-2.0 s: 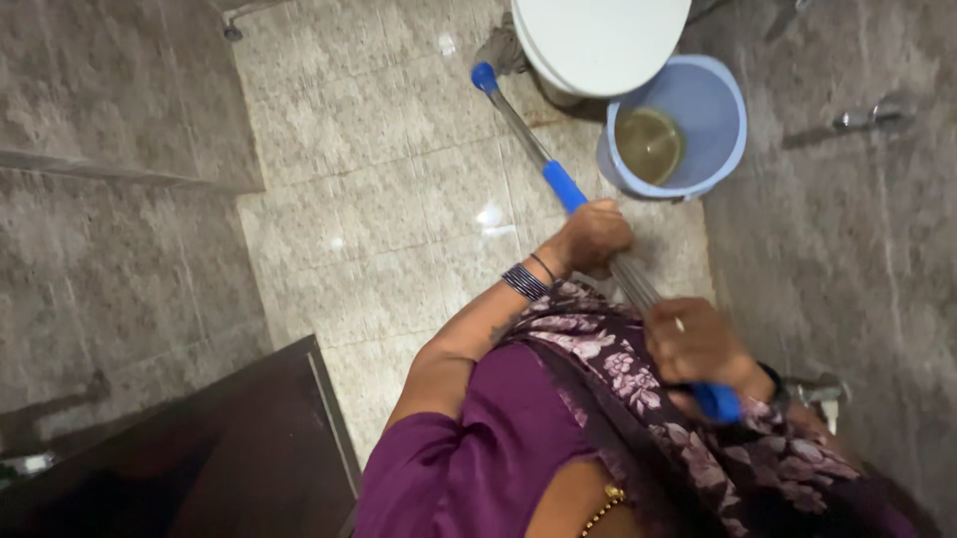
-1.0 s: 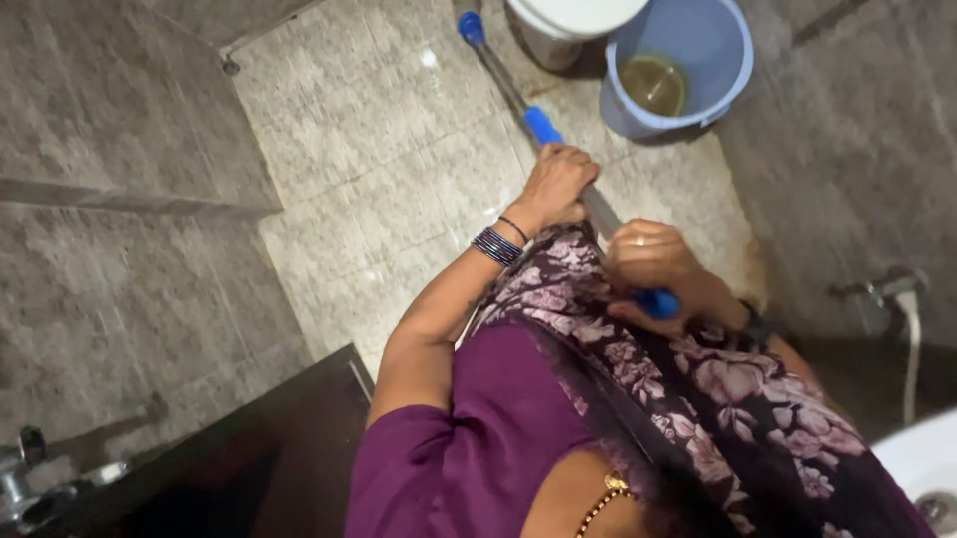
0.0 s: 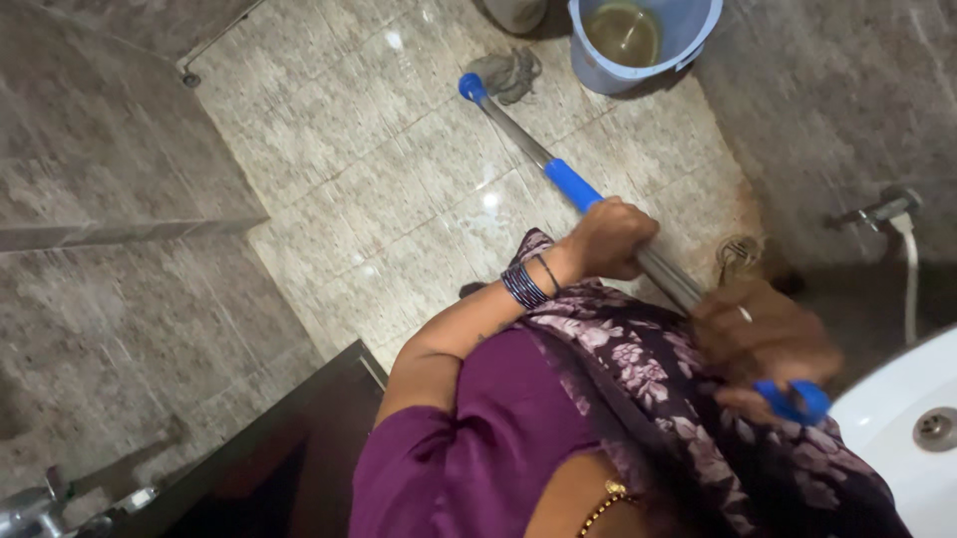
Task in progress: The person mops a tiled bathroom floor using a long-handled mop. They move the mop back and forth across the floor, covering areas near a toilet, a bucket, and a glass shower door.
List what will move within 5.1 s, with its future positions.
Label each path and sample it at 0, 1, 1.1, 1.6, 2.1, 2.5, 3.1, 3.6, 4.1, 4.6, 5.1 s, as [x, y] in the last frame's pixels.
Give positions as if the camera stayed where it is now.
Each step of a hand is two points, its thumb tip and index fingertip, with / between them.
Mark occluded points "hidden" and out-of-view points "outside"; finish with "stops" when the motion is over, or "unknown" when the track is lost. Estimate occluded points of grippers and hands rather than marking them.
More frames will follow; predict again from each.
long-handled mop with blue grips: [573, 185] [522, 140] [546, 161] [631, 304] [597, 169] [573, 128] [705, 347] [696, 324] [614, 186] [542, 199] [539, 294]
left hand: [635, 261]/[634, 244] [561, 200]/[566, 183] [581, 224]/[588, 205] [671, 380]/[684, 364] [620, 244]/[633, 226] [587, 194]/[596, 182] [743, 418]/[773, 416] [726, 397]/[758, 389] [644, 253]/[647, 238] [577, 249]/[586, 232] [595, 340]/[595, 330]
right hand: [718, 394]/[740, 382] [604, 280]/[616, 271] [631, 319]/[646, 311] outside [661, 327]/[684, 331] [610, 276]/[624, 269] outside outside [689, 346]/[699, 346] [618, 343]/[639, 341] outside/[673, 524]

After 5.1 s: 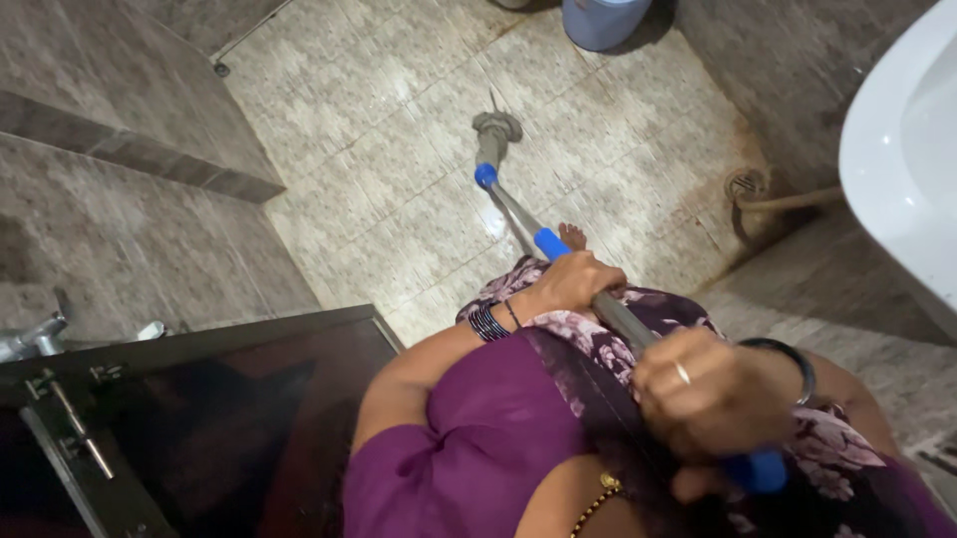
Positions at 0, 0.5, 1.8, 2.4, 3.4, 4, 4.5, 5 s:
long-handled mop with blue grips: [553, 247] [495, 153] [465, 108] [496, 130] [475, 126] [477, 137] [444, 83] [440, 95]
left hand: [614, 302]/[613, 292] [567, 212]/[562, 211] [521, 171]/[510, 167] [568, 180]/[552, 189] [533, 186]/[510, 183] [549, 196]/[532, 205] [504, 151]/[493, 146] [496, 165]/[485, 152]
right hand: [680, 491]/[701, 446] [585, 330]/[616, 308] [502, 277]/[526, 250] [586, 324]/[600, 286] [529, 294]/[531, 267] [571, 341]/[569, 293] [495, 243]/[504, 224] [501, 239]/[497, 227]

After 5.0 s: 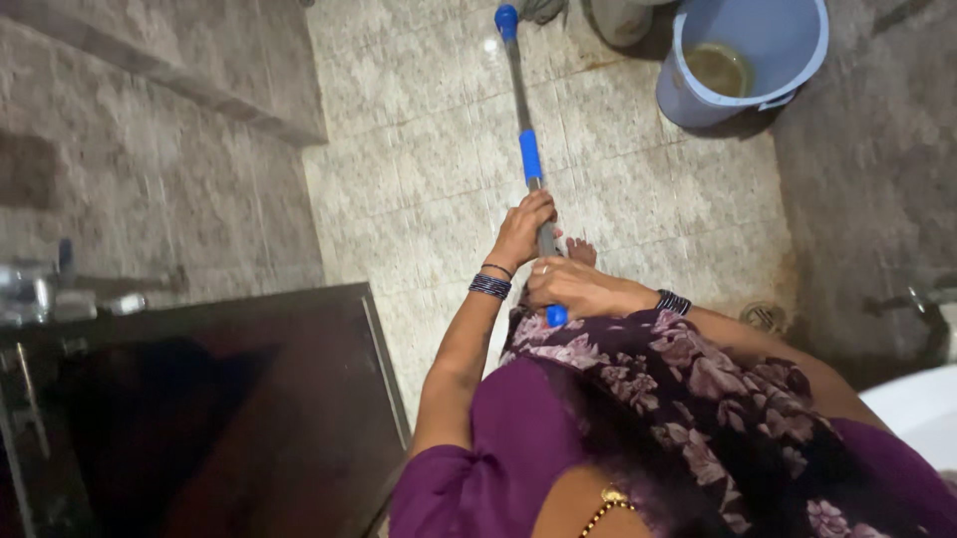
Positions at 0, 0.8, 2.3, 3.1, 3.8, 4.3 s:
long-handled mop with blue grips: [531, 157] [562, 264] [566, 299] [565, 163] [552, 208] [580, 294]
left hand: [556, 234]/[551, 218] [622, 339]/[599, 333] [611, 362]/[601, 354] [606, 234]/[590, 234] [574, 274]/[559, 259] [626, 363]/[603, 352]
right hand: [543, 325]/[544, 311] [610, 513]/[614, 483] outside/[582, 495] [586, 341]/[601, 321] [547, 397]/[547, 356] outside/[606, 491]

